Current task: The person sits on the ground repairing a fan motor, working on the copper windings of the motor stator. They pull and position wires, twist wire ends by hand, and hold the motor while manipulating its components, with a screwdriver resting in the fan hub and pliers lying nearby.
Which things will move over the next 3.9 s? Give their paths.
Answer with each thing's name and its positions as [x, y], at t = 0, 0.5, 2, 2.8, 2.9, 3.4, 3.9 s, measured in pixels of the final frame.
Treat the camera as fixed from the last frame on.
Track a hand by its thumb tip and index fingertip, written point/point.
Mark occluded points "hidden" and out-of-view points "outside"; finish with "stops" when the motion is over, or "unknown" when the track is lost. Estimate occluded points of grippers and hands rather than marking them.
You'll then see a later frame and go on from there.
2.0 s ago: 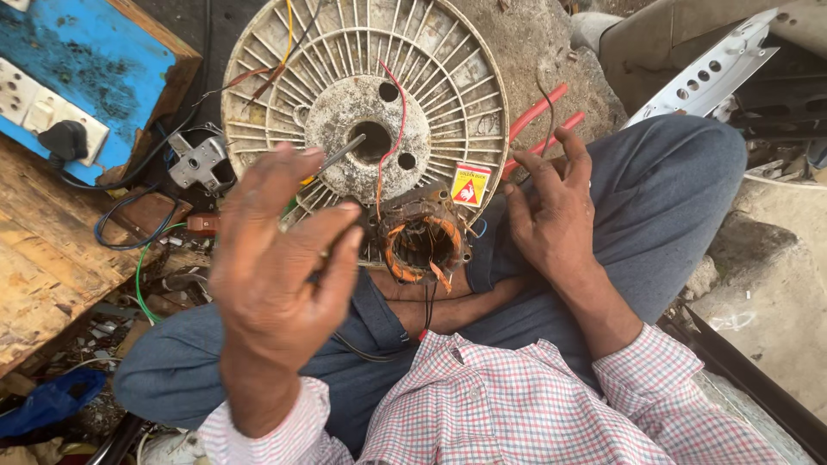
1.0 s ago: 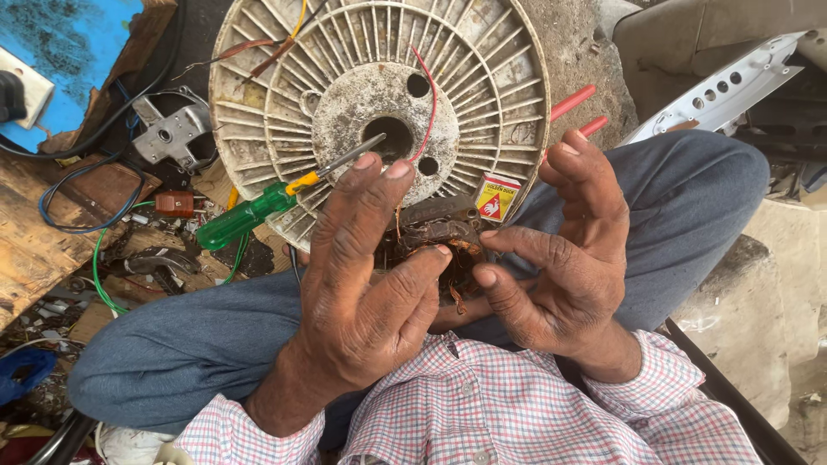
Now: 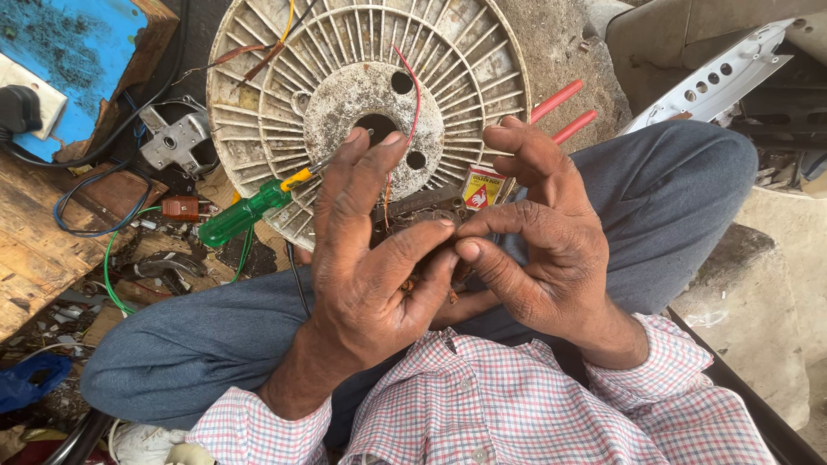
motor stator with copper windings and lead wires: [426, 243] [430, 247] [409, 253] [414, 247] [414, 248] [412, 244] [416, 249]
left hand: [458, 251]/[446, 227] [440, 240]/[436, 229] [410, 249]/[404, 227] [407, 248]/[387, 249] [404, 245]/[385, 249] [428, 247]/[422, 240] [400, 235]/[395, 236]
right hand: [461, 255]/[464, 233] [472, 255]/[474, 229] [431, 249]/[437, 232] [419, 261]/[437, 236] [418, 261]/[437, 239] [430, 264]/[442, 240] [445, 257]/[453, 244]

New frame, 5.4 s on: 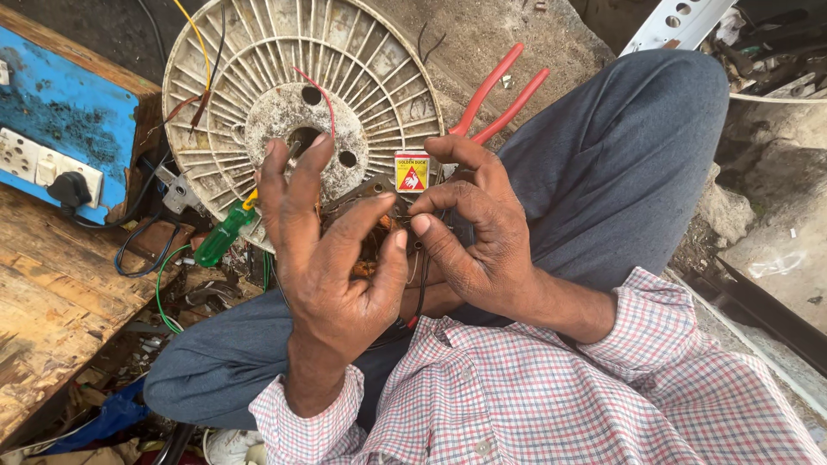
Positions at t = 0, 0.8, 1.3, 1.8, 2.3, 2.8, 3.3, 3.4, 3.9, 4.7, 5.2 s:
motor stator with copper windings and lead wires: [370, 230] [380, 236] [380, 230] [384, 227] [379, 235] [376, 235] [383, 228] [381, 227] [381, 226] [388, 223] [392, 221]
left hand: [397, 237]/[387, 207] [399, 206]/[391, 203] [404, 227]/[400, 225] [418, 216]/[412, 215] [342, 238]/[335, 232] [423, 253]/[410, 240] [442, 231]/[428, 230] [440, 234]/[428, 231] [422, 244]/[410, 240] [436, 213]/[429, 219] [439, 218]/[427, 215]
right hand: [417, 224]/[417, 209] [422, 226]/[420, 215] [431, 219]/[427, 211] [443, 221]/[431, 219] [443, 214]/[435, 209] [449, 231]/[440, 226] [453, 236]/[444, 228] [453, 235]/[444, 228] [431, 220]/[427, 196] [458, 225]/[445, 210] [455, 219]/[446, 208]

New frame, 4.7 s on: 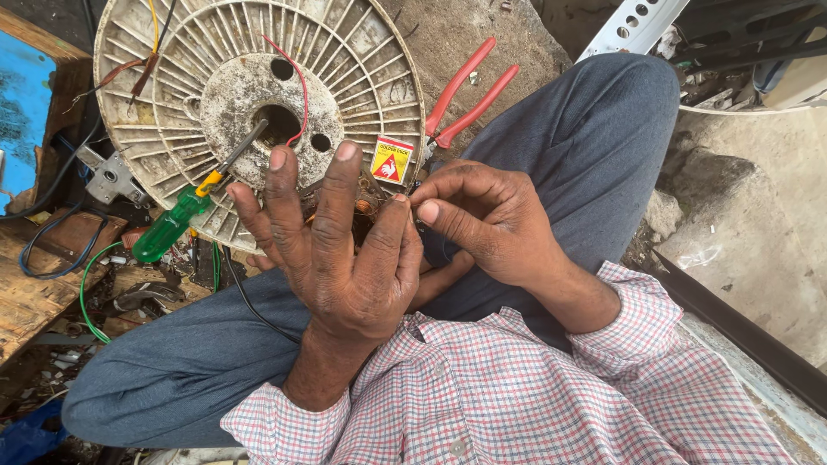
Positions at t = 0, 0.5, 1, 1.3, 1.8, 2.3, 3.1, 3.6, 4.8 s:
right hand: [430, 216]/[416, 201] [428, 210]/[418, 199] [444, 197]/[425, 188] [422, 207]/[419, 195] [453, 183]/[443, 170] [441, 212]/[431, 202] [431, 210]/[422, 184] [436, 213]/[431, 172] [432, 217]/[420, 202]

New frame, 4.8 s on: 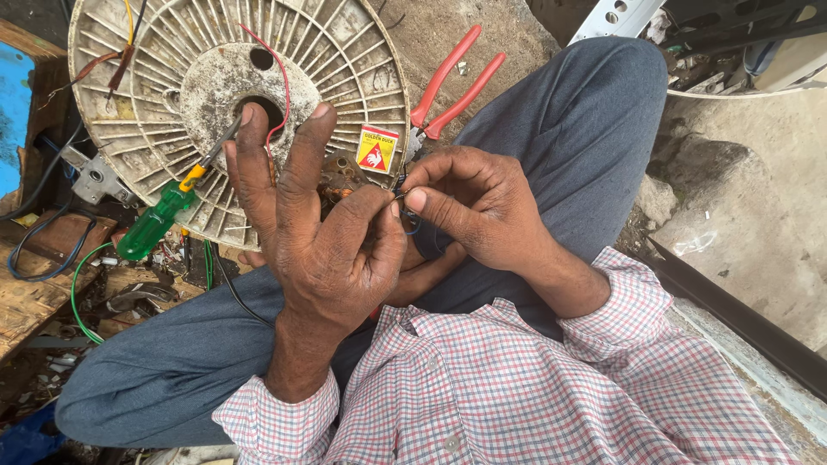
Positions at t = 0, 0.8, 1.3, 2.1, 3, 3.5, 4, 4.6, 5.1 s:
right hand: [419, 204]/[407, 189] [400, 190]/[414, 170] [397, 199]/[409, 176] [413, 195]/[407, 193] [401, 204]/[407, 183] [420, 174]/[413, 179] [407, 205]/[413, 182] [409, 204]/[419, 182] [421, 186]/[413, 176]

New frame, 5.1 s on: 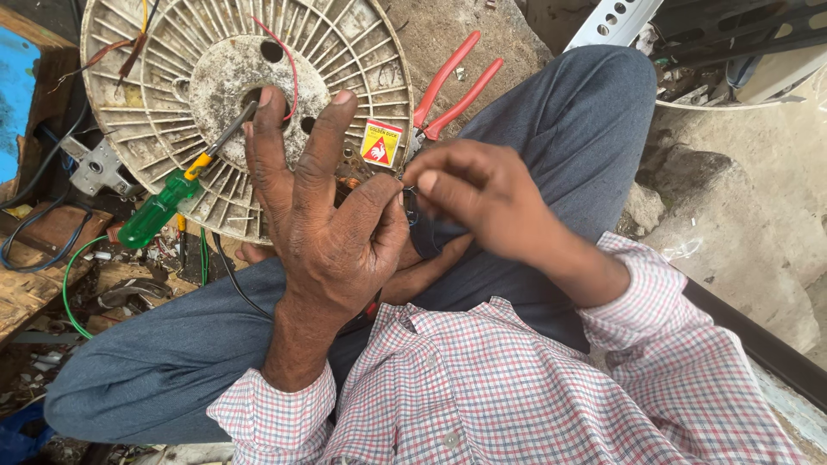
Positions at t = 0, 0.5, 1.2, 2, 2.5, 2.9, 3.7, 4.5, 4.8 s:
right hand: [424, 185]/[416, 175] [414, 203]/[418, 186] [403, 191]/[411, 170] [415, 190]/[418, 165] [411, 187]/[413, 179] [423, 183]/[429, 159] [402, 193]/[409, 172] stops

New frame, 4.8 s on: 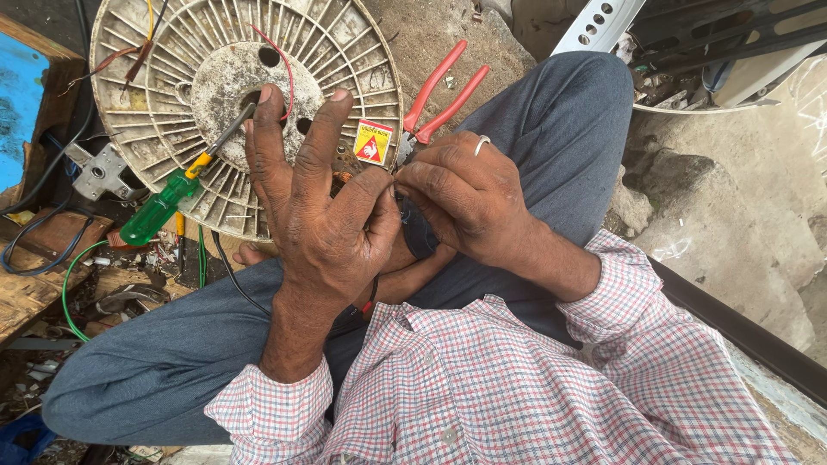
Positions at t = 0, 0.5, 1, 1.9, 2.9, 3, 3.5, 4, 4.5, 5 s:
motor stator with copper windings and lead wires: [341, 186] [342, 186] [340, 187] [329, 209] stops
left hand: [387, 188]/[387, 186] [385, 188]/[386, 182] [386, 187]/[381, 186] [327, 202]/[319, 183] [301, 209]/[280, 168] [303, 206]/[284, 171] [268, 212]/[212, 160] [309, 194]/[241, 143] [276, 188]/[180, 146] [276, 262]/[247, 256]
right hand: [399, 198]/[403, 175] [399, 194]/[403, 175] [404, 199]/[402, 179] [396, 179]/[397, 170] [467, 138]/[476, 126] [467, 134]/[477, 124] [479, 111]/[487, 100] [472, 106]/[479, 95] [472, 102]/[480, 91] [471, 155]/[480, 143]

